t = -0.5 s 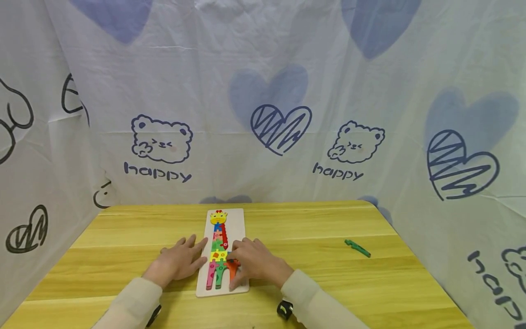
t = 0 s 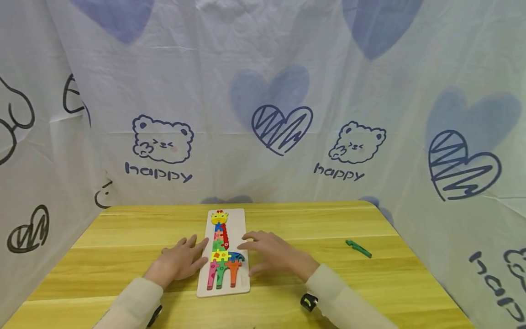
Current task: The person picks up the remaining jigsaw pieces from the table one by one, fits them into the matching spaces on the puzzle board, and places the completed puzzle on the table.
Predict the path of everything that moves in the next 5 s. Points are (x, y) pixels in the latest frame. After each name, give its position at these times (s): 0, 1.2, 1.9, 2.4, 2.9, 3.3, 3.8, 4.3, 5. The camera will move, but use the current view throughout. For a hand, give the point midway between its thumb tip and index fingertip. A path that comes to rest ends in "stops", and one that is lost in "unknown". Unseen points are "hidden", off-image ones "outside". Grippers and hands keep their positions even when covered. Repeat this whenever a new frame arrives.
long dark green giraffe leg puzzle piece: (358, 248) (358, 248) (361, 251) (363, 252) (364, 251) (356, 249) (335, 243) (311, 245) (295, 252)
right hand: (242, 256) (342, 246) (351, 246) (353, 247) (353, 249) (345, 245) (325, 238) (303, 240) (289, 247)

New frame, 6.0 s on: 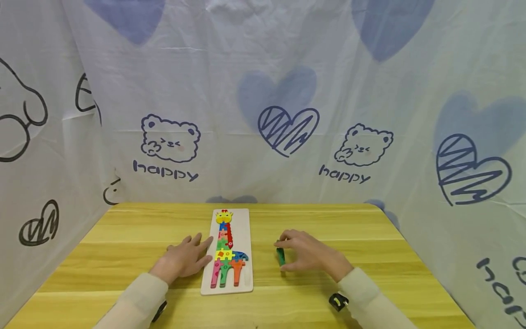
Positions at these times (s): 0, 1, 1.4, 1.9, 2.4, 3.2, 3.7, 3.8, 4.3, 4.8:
long dark green giraffe leg puzzle piece: (281, 257) (265, 260) (257, 263) (250, 267) (248, 270) (247, 272) (247, 272) (247, 273) (247, 272) hidden
right hand: (275, 253) (259, 255) (251, 259) (244, 262) (242, 266) stops

